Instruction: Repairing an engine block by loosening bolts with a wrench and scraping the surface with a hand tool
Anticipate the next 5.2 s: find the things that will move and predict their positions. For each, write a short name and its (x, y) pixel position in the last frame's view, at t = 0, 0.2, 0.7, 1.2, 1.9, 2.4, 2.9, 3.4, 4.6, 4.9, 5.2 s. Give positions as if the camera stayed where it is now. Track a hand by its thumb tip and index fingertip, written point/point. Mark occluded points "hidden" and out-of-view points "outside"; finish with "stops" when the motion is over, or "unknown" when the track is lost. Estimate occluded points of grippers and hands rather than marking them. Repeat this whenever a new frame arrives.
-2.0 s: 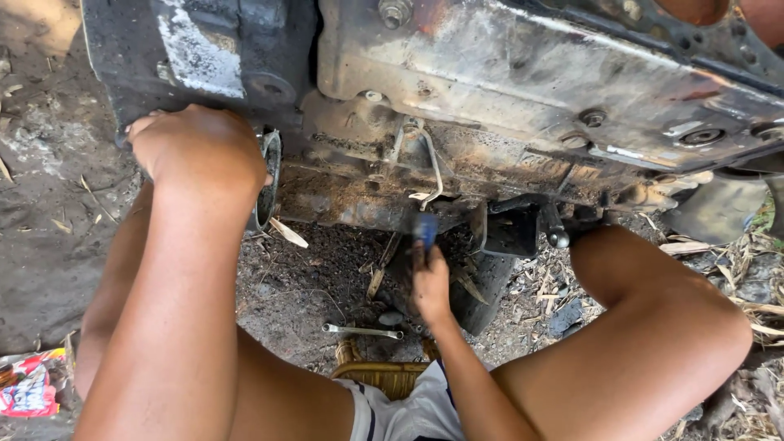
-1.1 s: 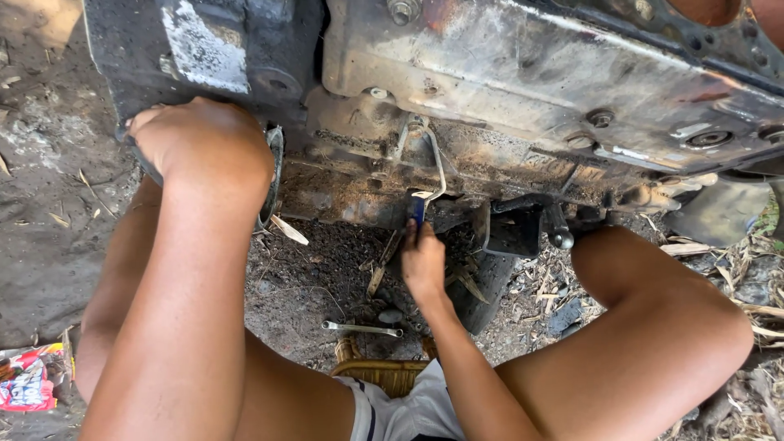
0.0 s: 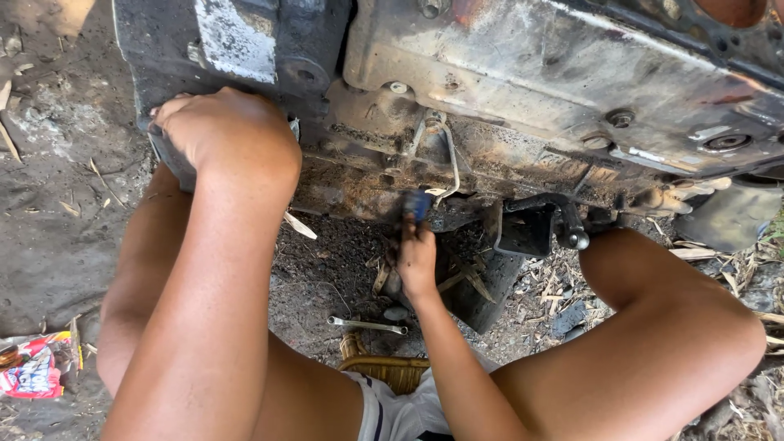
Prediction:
blue-bladed scraper with wooden handle: (414, 223) (399, 223) (416, 223) (391, 270) (431, 242) (423, 241) (380, 262) (401, 233) (382, 240) (377, 247) (396, 230)
left hand: (259, 141)/(215, 119) (262, 142)/(212, 113) (258, 123)/(204, 112) (263, 140)/(215, 123) (254, 140)/(220, 134) (259, 141)/(219, 127) (256, 136)/(222, 133) (253, 137)/(226, 136) (255, 135)/(223, 129) (255, 132)/(221, 125) (251, 141)/(209, 123)
right hand: (400, 220)/(390, 219) (392, 227)/(382, 234) (412, 234)/(406, 240) (387, 297)/(394, 256) (423, 265)/(429, 258) (421, 263)/(428, 251) (403, 275)/(398, 258) (401, 256)/(399, 237) (394, 251)/(389, 234) (387, 258)/(380, 242) (397, 261)/(388, 236)

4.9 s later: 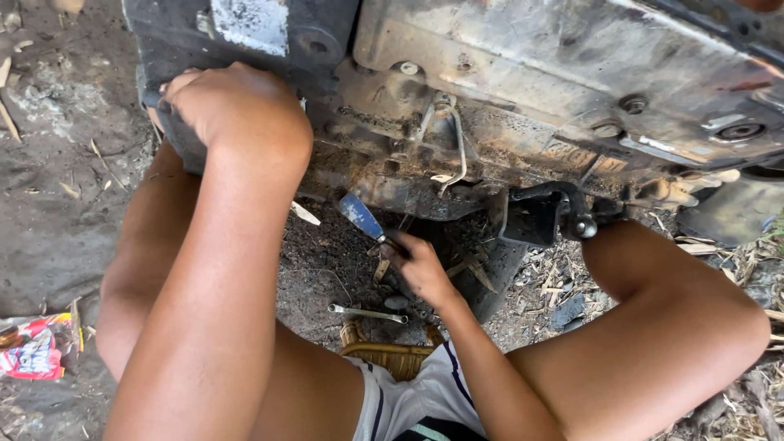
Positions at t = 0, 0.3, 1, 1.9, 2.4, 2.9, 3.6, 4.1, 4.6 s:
blue-bladed scraper with wooden handle: (381, 238) (401, 221) (392, 226) (385, 225) (373, 240) (387, 224) (402, 213) (405, 214) (374, 225)
left hand: (263, 114)/(229, 106) (259, 123)/(217, 103) (262, 122)/(230, 113) (263, 114)/(225, 105) (262, 111)/(222, 95) stops
right hand: (390, 250)/(384, 233) (400, 252)/(392, 227) (413, 243)/(399, 213) (384, 239)/(385, 223) (391, 246)/(379, 229) (397, 239)/(393, 211) (424, 231)/(409, 201) (420, 234)/(414, 202) (380, 235)/(377, 223)

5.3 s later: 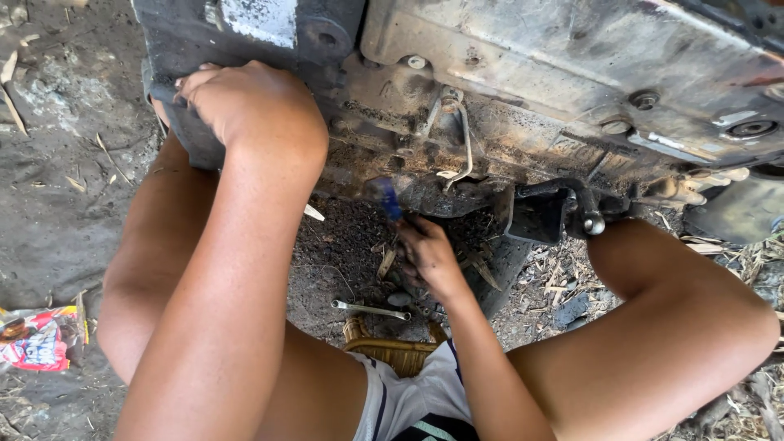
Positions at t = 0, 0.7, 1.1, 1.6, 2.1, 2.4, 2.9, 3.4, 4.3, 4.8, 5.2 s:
blue-bladed scraper with wooden handle: (396, 219) (388, 202) (419, 219) (399, 217) (383, 226) (361, 242) (358, 239) (353, 220) (346, 214) (333, 242) (345, 216)
left hand: (274, 115)/(229, 83) (260, 90)/(233, 92) (274, 110)/(245, 110) (273, 111)/(246, 106) (282, 110)/(243, 99) (275, 109)/(237, 97) (276, 107)/(232, 89) (274, 116)/(228, 91) (273, 102)/(227, 85) (270, 107)/(223, 90) (275, 99)/(222, 89)
right hand: (400, 223)/(390, 227) (392, 207)/(387, 205) (411, 235)/(409, 217) (392, 233)/(391, 229) (387, 235)/(386, 225) (374, 248)/(366, 239) (372, 252)/(363, 244) (354, 231)/(351, 228) (356, 222)/(359, 215) (343, 250)/(345, 246) (340, 240)/(339, 238)

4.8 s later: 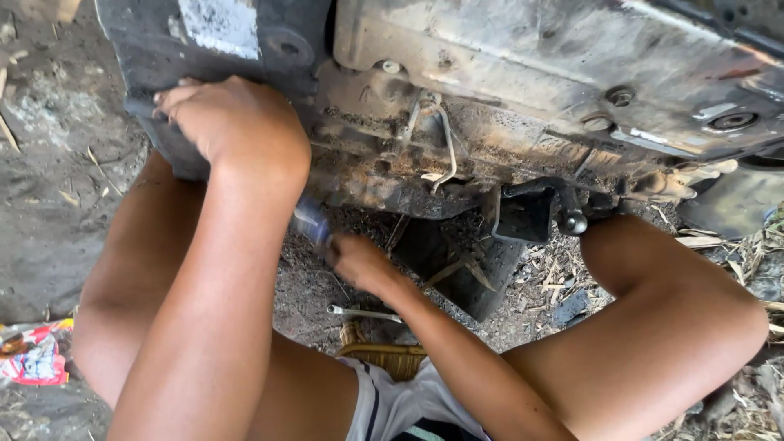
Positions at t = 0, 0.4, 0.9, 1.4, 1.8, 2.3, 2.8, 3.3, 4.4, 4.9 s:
blue-bladed scraper with wooden handle: (326, 240) (337, 213) (342, 199) (345, 185) (329, 210) (328, 208) (332, 192) (327, 209) (343, 202) (350, 228)
left hand: (251, 107)/(203, 91) (255, 98)/(202, 90) (254, 105)/(205, 84) (256, 103)/(208, 89) (247, 103)/(199, 86) (252, 107)/(201, 90) (251, 107)/(202, 93) (252, 110)/(201, 93) (266, 105)/(220, 106) (286, 130)/(235, 120)
right hand: (335, 247)/(338, 244) (332, 238)/(331, 236) (338, 225)/(329, 220) (342, 218)/(344, 202) (333, 212)/(336, 203) (329, 224)/(336, 226) (337, 222)/(329, 211) (336, 215)/(339, 202) (351, 213)/(340, 179) (357, 232)/(347, 227)

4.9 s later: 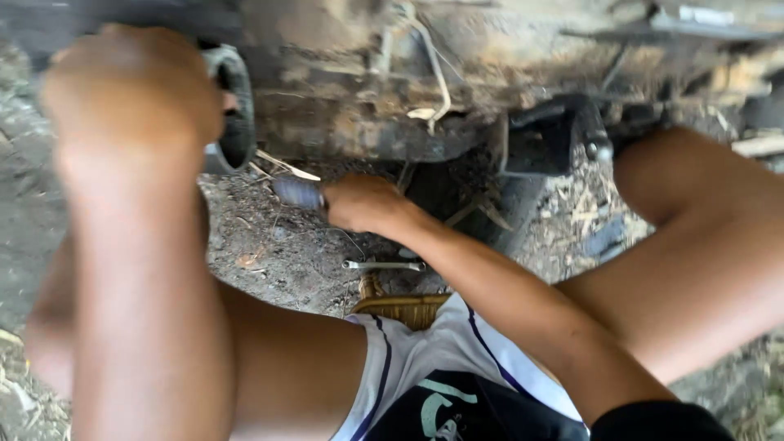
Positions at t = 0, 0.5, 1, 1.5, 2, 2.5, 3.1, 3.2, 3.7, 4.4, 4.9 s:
blue-bladed scraper with wooden handle: (321, 200) (317, 226) (294, 252) (233, 250) (231, 266) (231, 255) (210, 200) (201, 205) (141, 240) (272, 215) (334, 203)
left hand: (213, 102)/(152, 101) (193, 108)/(141, 130) (210, 102)/(152, 140) (205, 92)/(164, 122) (187, 93)/(123, 132) (191, 90)/(121, 145) (200, 101)/(139, 157) (197, 102)/(129, 159) (186, 118)/(140, 131) (112, 104)/(66, 91) (156, 91)/(91, 126)
right hand: (328, 203)/(319, 199) (323, 222)/(318, 220) (300, 266)/(291, 254) (242, 268)/(249, 256) (249, 276)/(251, 266) (244, 263)/(242, 253) (247, 227)/(218, 205) (265, 220)/(256, 213) (184, 242)/(156, 225) (210, 213)/(218, 222) (352, 223)/(353, 216)

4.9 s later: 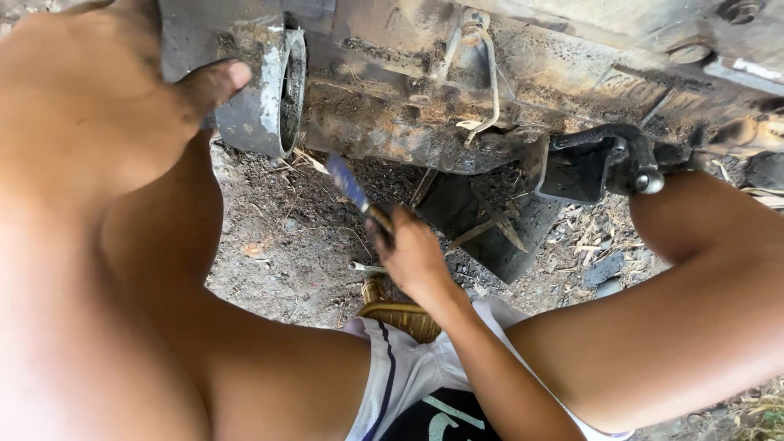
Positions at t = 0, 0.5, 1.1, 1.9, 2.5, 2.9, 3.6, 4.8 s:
blue-bladed scraper with wooden handle: (365, 207) (358, 170) (359, 132) (348, 114) (343, 103) (329, 154) (327, 96) (320, 103)
left hand: (225, 64)/(150, 89) (266, 86)/(177, 34) (267, 85)/(174, 27) (278, 78)/(178, 15) (266, 79)/(173, 12) (272, 67)/(171, 12) (269, 80)/(165, 12) (250, 72)/(169, 12)
right hand: (380, 230)/(382, 222) (391, 192)/(372, 170) (388, 143)/(400, 109) (423, 57)/(405, 80) (432, 37)/(395, 61) (375, 87)/(365, 107) (378, 27)/(353, 52) (374, 33)/(353, 45)

